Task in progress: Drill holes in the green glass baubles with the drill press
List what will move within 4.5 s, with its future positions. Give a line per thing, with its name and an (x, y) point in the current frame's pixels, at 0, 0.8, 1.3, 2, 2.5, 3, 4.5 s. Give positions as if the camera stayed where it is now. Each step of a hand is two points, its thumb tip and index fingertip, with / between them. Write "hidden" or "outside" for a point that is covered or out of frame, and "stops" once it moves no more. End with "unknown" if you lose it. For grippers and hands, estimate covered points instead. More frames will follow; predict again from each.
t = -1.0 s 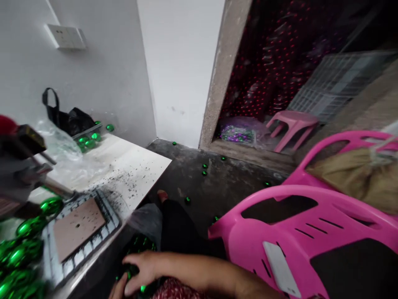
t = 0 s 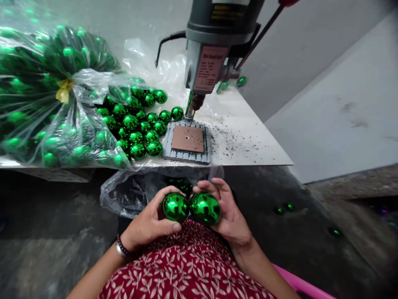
shiny green bauble: (175, 208) (170, 202) (169, 198) stops
shiny green bauble: (205, 208) (203, 197) (202, 194) (200, 199) (204, 197) (197, 198) (188, 196)
left hand: (181, 226)/(180, 193) (174, 214)/(171, 186) (165, 196)/(168, 182) (172, 202)/(165, 181) (163, 187)/(171, 185) (159, 184)/(176, 194) (164, 186)/(166, 184)
right hand: (208, 221)/(208, 184) (214, 194)/(192, 188) (206, 185)/(189, 189) (208, 191)/(191, 187) (204, 189)/(189, 191) (197, 188)/(183, 192) (192, 194)/(190, 185)

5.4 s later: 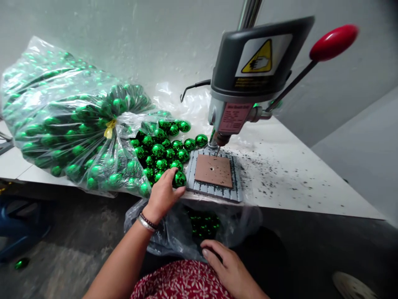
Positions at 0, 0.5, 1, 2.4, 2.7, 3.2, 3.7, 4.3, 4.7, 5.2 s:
shiny green bauble: (179, 179) (195, 171) (207, 165) (216, 163) stops
drill press lever with red knob: (333, 43) (333, 43) (333, 43) (333, 43) (333, 43) (333, 43) (354, 71) (333, 114) (335, 116) (331, 123)
left hand: (183, 187)/(178, 168) (198, 171)/(194, 162) (215, 167)/(207, 156) (223, 171)/(213, 154) (222, 171)/(215, 156) (222, 171)/(217, 157) (221, 171)/(214, 155) stops
right hand: (203, 249)/(199, 248) (228, 223)/(220, 221) (219, 167)/(213, 161) (249, 177)/(242, 176) (253, 170)/(246, 171) outside/(327, 39) (341, 36)/(335, 75) (322, 96)/(319, 113) (320, 98)/(312, 115) (315, 107)/(309, 121)

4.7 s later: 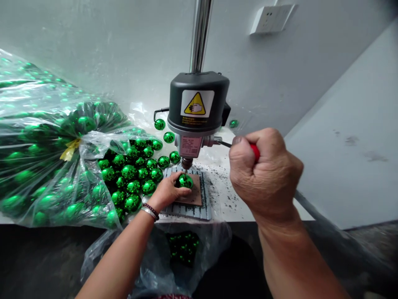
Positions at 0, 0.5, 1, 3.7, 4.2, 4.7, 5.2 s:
shiny green bauble: (132, 203) (132, 203) (132, 203) (133, 194) (149, 187) (176, 180) (183, 181)
drill press lever with red knob: (252, 152) (251, 157) (246, 171) hidden (260, 101) (257, 98) (258, 98)
left hand: (190, 191)/(185, 173) (189, 191)/(184, 173) (190, 192)/(185, 174) (142, 196)/(132, 181) (146, 180)/(147, 176) (180, 185)/(174, 171) (185, 189)/(182, 172)
right hand: (239, 140)/(238, 150) (238, 145)/(238, 154) (232, 163)/(232, 164) unknown

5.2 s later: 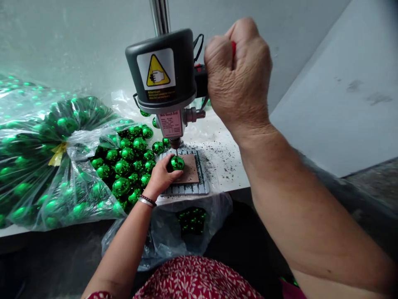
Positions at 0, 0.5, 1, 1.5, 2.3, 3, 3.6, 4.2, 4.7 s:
drill press lever with red knob: (230, 51) (232, 68) (234, 85) (232, 110) (233, 110) (232, 110) (231, 110) (228, 127) (224, 145)

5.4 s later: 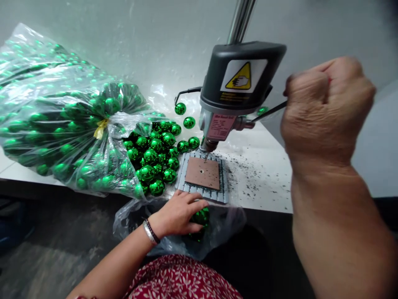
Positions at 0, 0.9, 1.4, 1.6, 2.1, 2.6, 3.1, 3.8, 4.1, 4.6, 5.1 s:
shiny green bauble: (147, 174) (157, 163) (196, 166) (197, 164) (203, 166) (205, 168) (205, 167) (204, 168) (204, 168) (204, 167) (200, 203)
drill press lever with red knob: (322, 86) (320, 91) (324, 81) (325, 80) (325, 83) (317, 113) (311, 124) (294, 146) (283, 155) (294, 144) (325, 89)
left hand: (200, 227)/(208, 204) (158, 164)/(155, 153) (201, 165)/(193, 159) (203, 165)/(196, 158) (208, 174)/(202, 160) (210, 176)/(203, 161) (209, 175)/(201, 160) (209, 176)/(204, 162) (209, 176)/(204, 162) (207, 176)/(201, 161) (199, 212)/(202, 187)
right hand: (305, 74)/(294, 89) (309, 74)/(296, 90) (302, 69)/(310, 85) (302, 68)/(309, 86) (307, 68)/(309, 87) (302, 97)/(296, 110) (292, 113)/(287, 122) (276, 137)/(275, 139) (269, 146)/(269, 148) (279, 134)/(276, 135) (313, 73)/(293, 89)

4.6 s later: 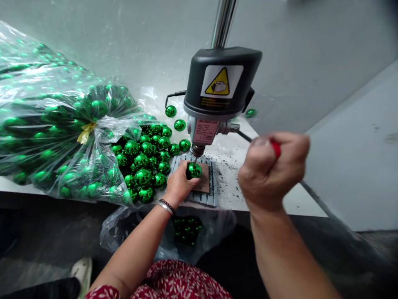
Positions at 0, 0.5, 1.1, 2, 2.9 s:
shiny green bauble: (194, 171) (189, 208) hidden hidden hidden
shiny green bauble: (144, 177) (144, 177) (146, 177) (186, 168) (193, 170)
drill press lever with red knob: (272, 149) (297, 96) (295, 96) (296, 92) (295, 101)
left hand: (197, 179)/(191, 165) (188, 218)/(191, 192) (151, 181)/(140, 166) (194, 170)/(188, 161) (199, 177)/(192, 161)
right hand: (258, 139)/(256, 140) (285, 81)/(269, 96) (287, 81)/(275, 97) (282, 76)/(283, 95) (275, 87)/(280, 103)

